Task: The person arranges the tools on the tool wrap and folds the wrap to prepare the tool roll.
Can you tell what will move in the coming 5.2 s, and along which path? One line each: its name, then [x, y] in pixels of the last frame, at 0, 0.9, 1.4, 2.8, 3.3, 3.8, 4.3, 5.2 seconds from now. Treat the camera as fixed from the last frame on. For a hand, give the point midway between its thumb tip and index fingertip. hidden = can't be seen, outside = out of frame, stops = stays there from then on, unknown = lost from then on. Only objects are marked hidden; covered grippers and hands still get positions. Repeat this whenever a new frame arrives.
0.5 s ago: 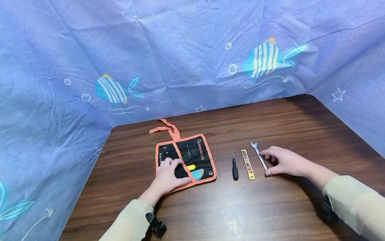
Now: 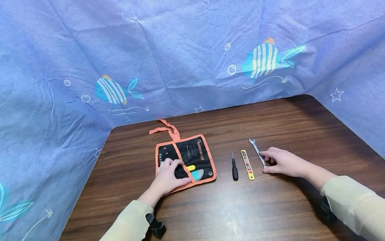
silver wrench: [259, 155] [256, 152] [254, 152] [255, 152] [255, 146] [252, 142] [246, 141] [210, 151]
right hand: [262, 163] [261, 160] [261, 161] [264, 159] [265, 150] [260, 144] [255, 142] [216, 150]

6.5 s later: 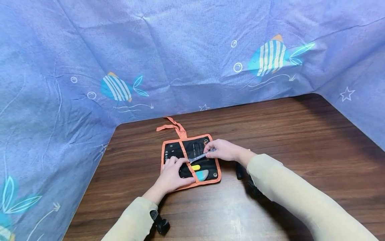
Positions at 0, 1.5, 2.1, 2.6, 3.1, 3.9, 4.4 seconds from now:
silver wrench: [202, 156] [196, 158] [197, 160] [195, 160] stops
right hand: [205, 156] [196, 160] [213, 157] [210, 159] [205, 160] [198, 163] [199, 163]

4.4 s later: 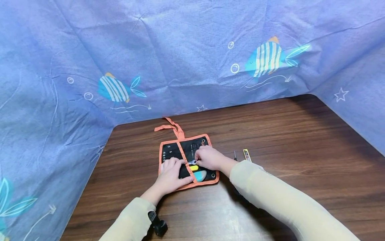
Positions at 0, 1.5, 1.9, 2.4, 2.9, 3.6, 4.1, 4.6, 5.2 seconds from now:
yellow blade case: [247, 156] [247, 156] [247, 156] [247, 156] [251, 163] [255, 160] [246, 152] [231, 147] [215, 145]
right hand: [197, 164] [236, 149] [245, 154] [250, 160] [252, 164] [255, 161] [252, 154] [236, 149] [221, 147]

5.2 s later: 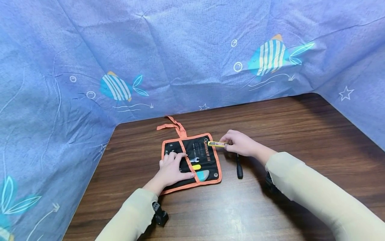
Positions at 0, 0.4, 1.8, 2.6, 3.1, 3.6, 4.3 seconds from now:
yellow blade case: [220, 145] [216, 145] [197, 154] [196, 153] [197, 153] [195, 153] [193, 154]
right hand: [223, 146] [218, 147] [198, 155] [196, 154] [207, 153] [205, 153] [200, 154]

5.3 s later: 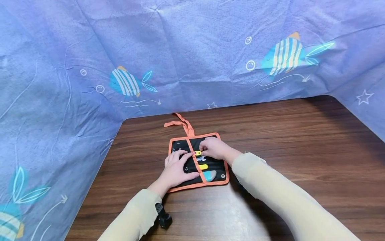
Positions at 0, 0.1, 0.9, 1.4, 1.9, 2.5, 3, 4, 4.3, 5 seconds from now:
black screwdriver: hidden hidden hidden hidden [247, 168] [247, 168] [248, 168] [245, 146] [238, 143] [218, 141]
right hand: [201, 154] [201, 154] [198, 154] [199, 152] [221, 143] [245, 153] [246, 162] [251, 151] [244, 146] [221, 143]

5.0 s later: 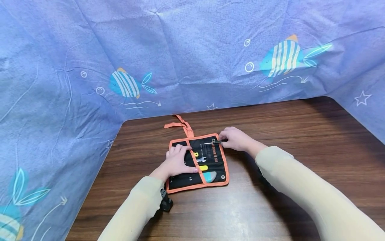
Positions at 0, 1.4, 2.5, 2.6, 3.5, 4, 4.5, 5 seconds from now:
black screwdriver: [218, 142] [201, 147] [198, 147] [198, 147] [195, 148] stops
right hand: [221, 144] [208, 146] [206, 146] [205, 146] [199, 149] [197, 150] [195, 150] [202, 150]

